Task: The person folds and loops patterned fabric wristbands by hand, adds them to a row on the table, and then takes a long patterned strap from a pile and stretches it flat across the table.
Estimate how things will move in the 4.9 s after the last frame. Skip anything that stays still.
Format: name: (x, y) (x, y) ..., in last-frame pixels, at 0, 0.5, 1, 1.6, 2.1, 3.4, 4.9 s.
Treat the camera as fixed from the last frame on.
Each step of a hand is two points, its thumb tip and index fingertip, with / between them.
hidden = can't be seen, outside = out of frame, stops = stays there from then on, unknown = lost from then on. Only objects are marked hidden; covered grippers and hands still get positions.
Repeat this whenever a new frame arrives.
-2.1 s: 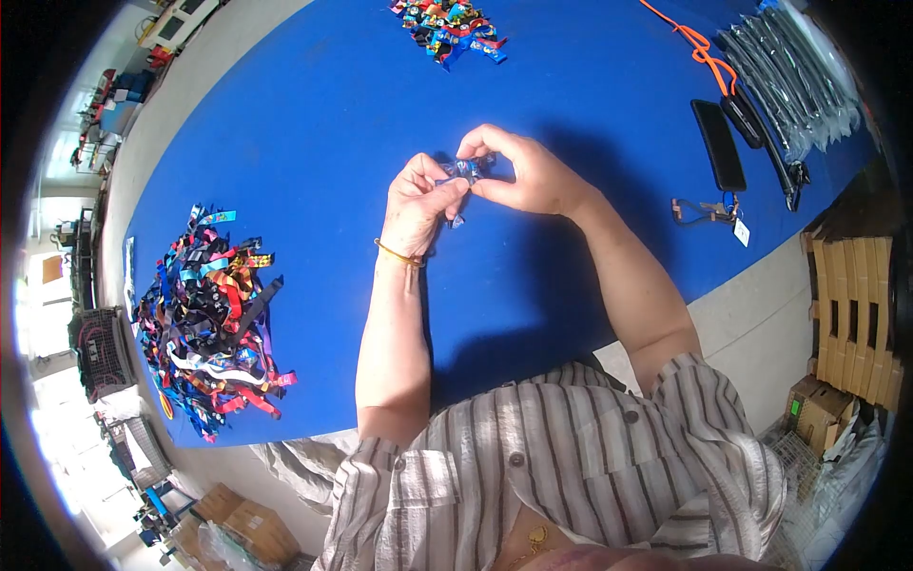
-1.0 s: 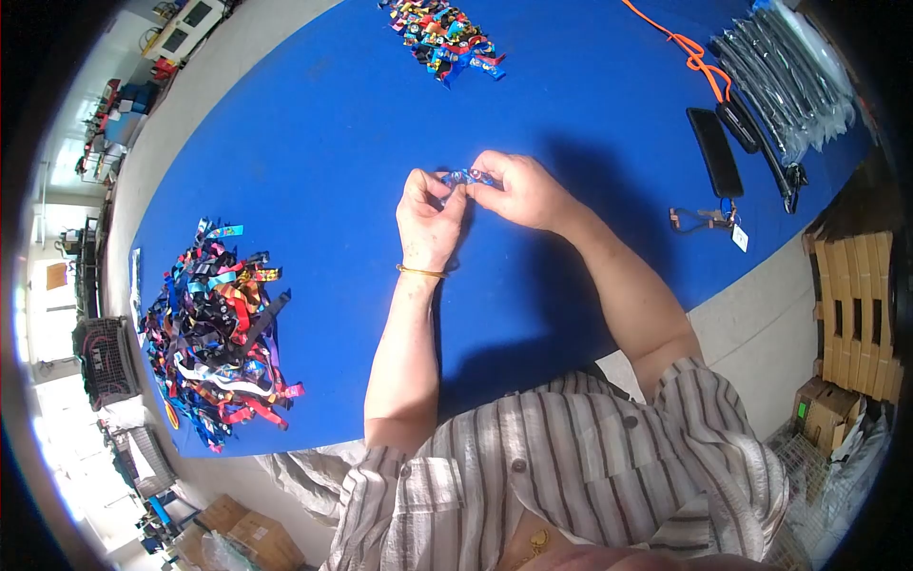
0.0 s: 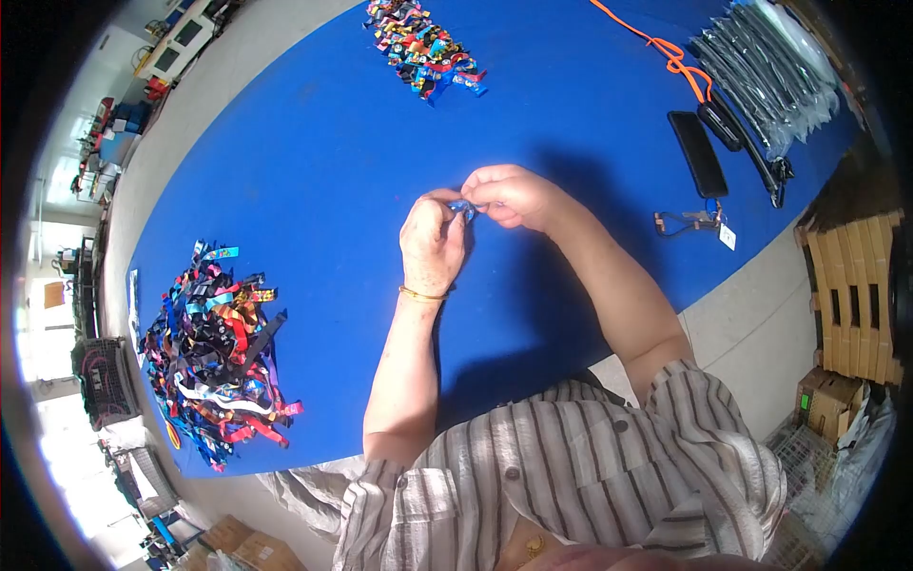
blue patterned fabric wristband: (465, 208) (458, 186) (442, 184) (445, 194) stops
left hand: (460, 211)/(448, 217) (453, 204)/(442, 207) (437, 200)/(437, 181) (430, 197)/(423, 192) (433, 204)/(423, 200) (431, 195)/(441, 197) (423, 197)/(432, 192)
right hand: (467, 192)/(466, 201) (466, 164)/(465, 169) (462, 171)/(463, 171) (458, 174)/(458, 175) stops

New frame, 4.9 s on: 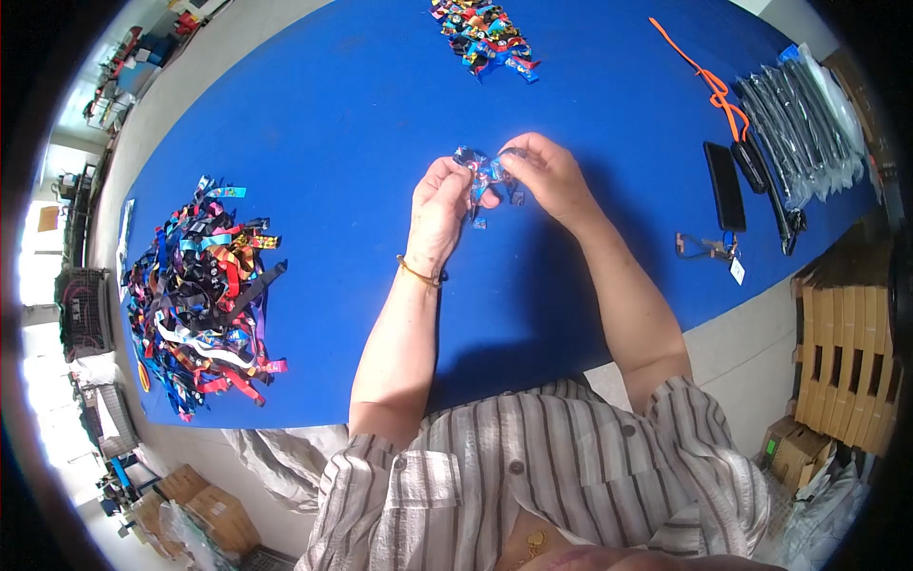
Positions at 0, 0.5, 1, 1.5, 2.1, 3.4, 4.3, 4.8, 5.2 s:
blue patterned fabric wristband: (485, 173) (487, 173) (492, 177) (490, 183) (487, 184) (496, 179) (497, 189) (515, 221) (521, 221)
left hand: (464, 168)/(474, 165) (464, 166)/(472, 161) (462, 173)/(473, 166) (467, 173)/(470, 165) (471, 176)/(469, 171) (455, 172)/(471, 174) (488, 183)/(489, 185) (508, 202)/(508, 210) (513, 201)/(511, 213)
right hand: (505, 159)/(501, 157) (505, 163)/(499, 161) (506, 162)/(502, 160) (500, 169)/(495, 166) (496, 163)/(496, 160) (509, 148)/(502, 154) (498, 160)/(499, 167) (495, 182)/(492, 184) (493, 174)/(491, 175)

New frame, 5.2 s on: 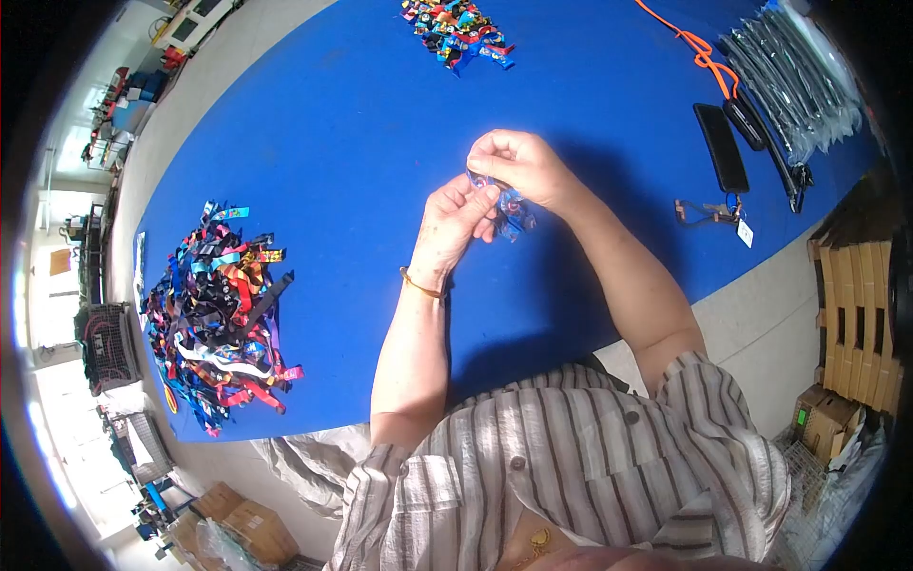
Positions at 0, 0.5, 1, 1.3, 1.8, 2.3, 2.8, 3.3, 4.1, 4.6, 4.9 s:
blue patterned fabric wristband: (506, 204) (473, 171) (460, 176) (486, 186) (495, 203) (493, 191) (479, 186) (484, 189) (478, 188) (492, 188) (498, 188)
left hand: (494, 185)/(495, 197) (451, 165)/(455, 172) (479, 179)/(485, 168) (470, 176)/(480, 170) (493, 190)/(496, 183) (489, 185)/(490, 189) (470, 172)/(470, 183) (471, 177)/(470, 189) (461, 206)/(462, 204) (479, 200)/(486, 183) (483, 211)/(488, 182)
right hand: (472, 161)/(472, 163) (484, 160)/(483, 155) (479, 150)/(474, 155) (494, 128)/(496, 131) (478, 170)/(485, 173) (485, 149)/(489, 154) (484, 159)/(483, 159) (485, 173)/(485, 171) (493, 180)/(501, 178) (496, 182)/(505, 176) (507, 151)/(516, 146)

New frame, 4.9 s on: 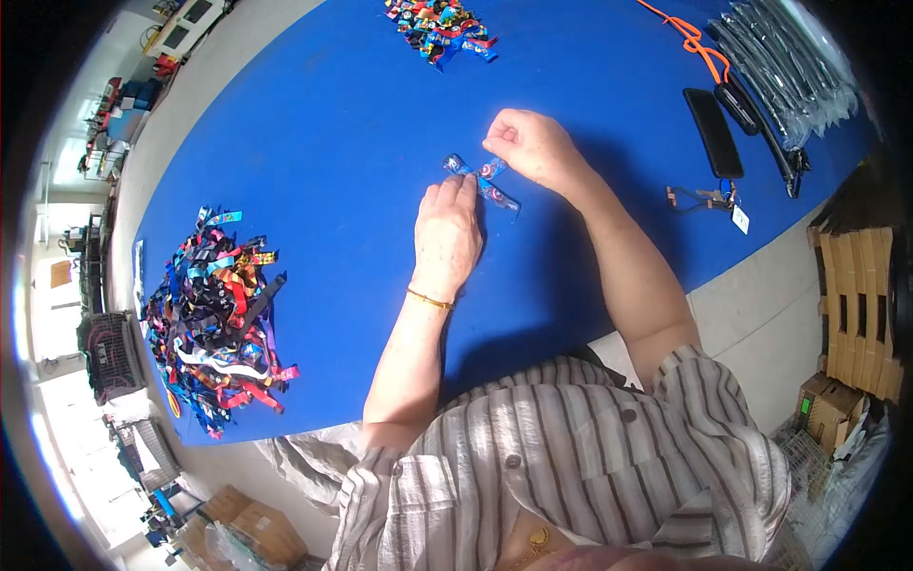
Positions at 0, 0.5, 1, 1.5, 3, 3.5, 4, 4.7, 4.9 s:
left hand: (467, 205)/(470, 176) (464, 210)/(470, 175) (471, 209)/(469, 175) (473, 209)/(470, 173) (480, 211)/(476, 177) (504, 213)/(475, 175) stops
right hand: (489, 144)/(499, 139) (456, 163)/(466, 158) (470, 153)/(480, 146) (491, 164)/(508, 159) (514, 225)/(523, 206) (511, 200)/(524, 185) (504, 165)/(506, 153) stops

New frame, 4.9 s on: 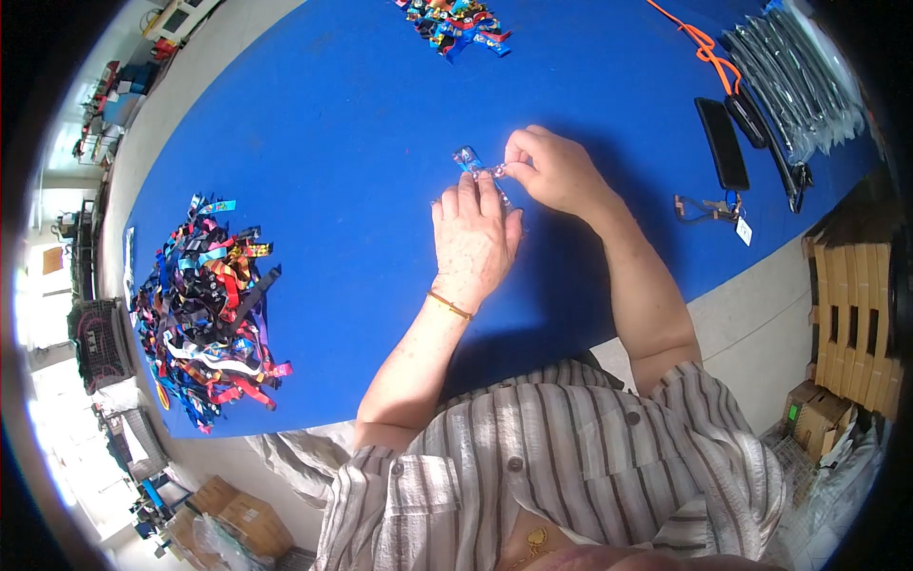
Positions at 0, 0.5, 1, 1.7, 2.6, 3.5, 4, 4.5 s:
blue patterned fabric wristband: (485, 171) (489, 174) (507, 179) (512, 179) (509, 176) (510, 178) (506, 179) (500, 179)
left hand: (515, 215)/(484, 173) (516, 212)/(490, 174) (522, 212)/(500, 176) (522, 213)/(501, 180) (516, 211)/(502, 179) (519, 211)/(502, 179) (513, 211)/(499, 177) (513, 213)/(494, 181)
right hand: (513, 167)/(519, 159) (515, 163)/(522, 149) (752, 517)/(770, 492) (778, 541)/(785, 521) (811, 533)/(806, 516) (794, 384)/(807, 347) (761, 324)/(764, 330) (756, 331)/(779, 310)

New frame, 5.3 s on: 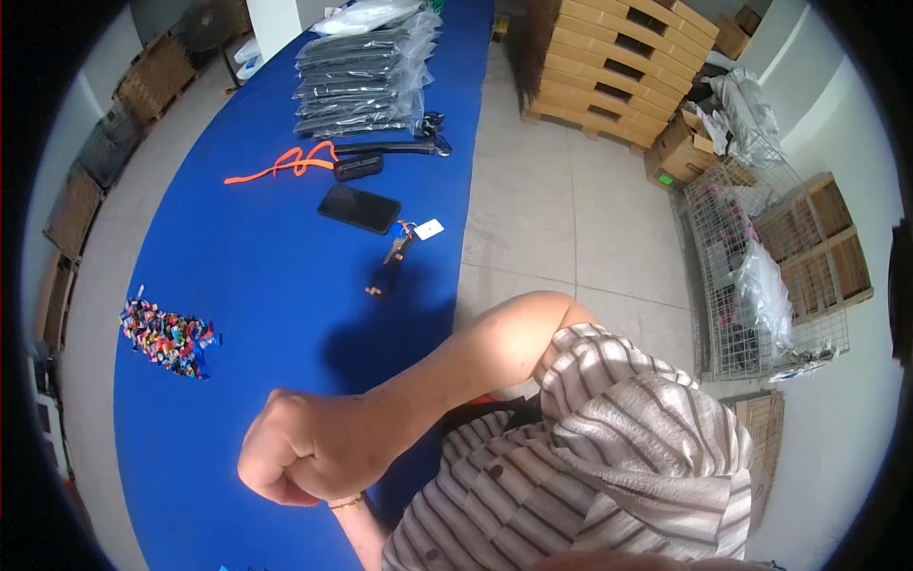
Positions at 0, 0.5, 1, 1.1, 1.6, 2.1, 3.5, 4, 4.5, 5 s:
blue patterned fabric wristband: (284, 418) (284, 417) (284, 418) (283, 419) (282, 418) (279, 422) (268, 431) (269, 440) (273, 435) (284, 432)
left hand: (319, 421)/(288, 415) (313, 421)/(282, 415) (309, 425)/(280, 421) (313, 426)/(281, 422) (309, 426)/(279, 423) (311, 427)/(280, 423) (319, 432)/(295, 428) (320, 439)/(297, 439) (319, 438)/(295, 437) (258, 462)/(250, 459)
right hand: (310, 472)/(314, 496) (247, 520)/(229, 518) (245, 540)/(202, 539) (245, 541)/(198, 547) outside outside (282, 433)/(274, 428) (302, 429)/(270, 431) (301, 429)/(272, 429) (285, 391)/(267, 373)

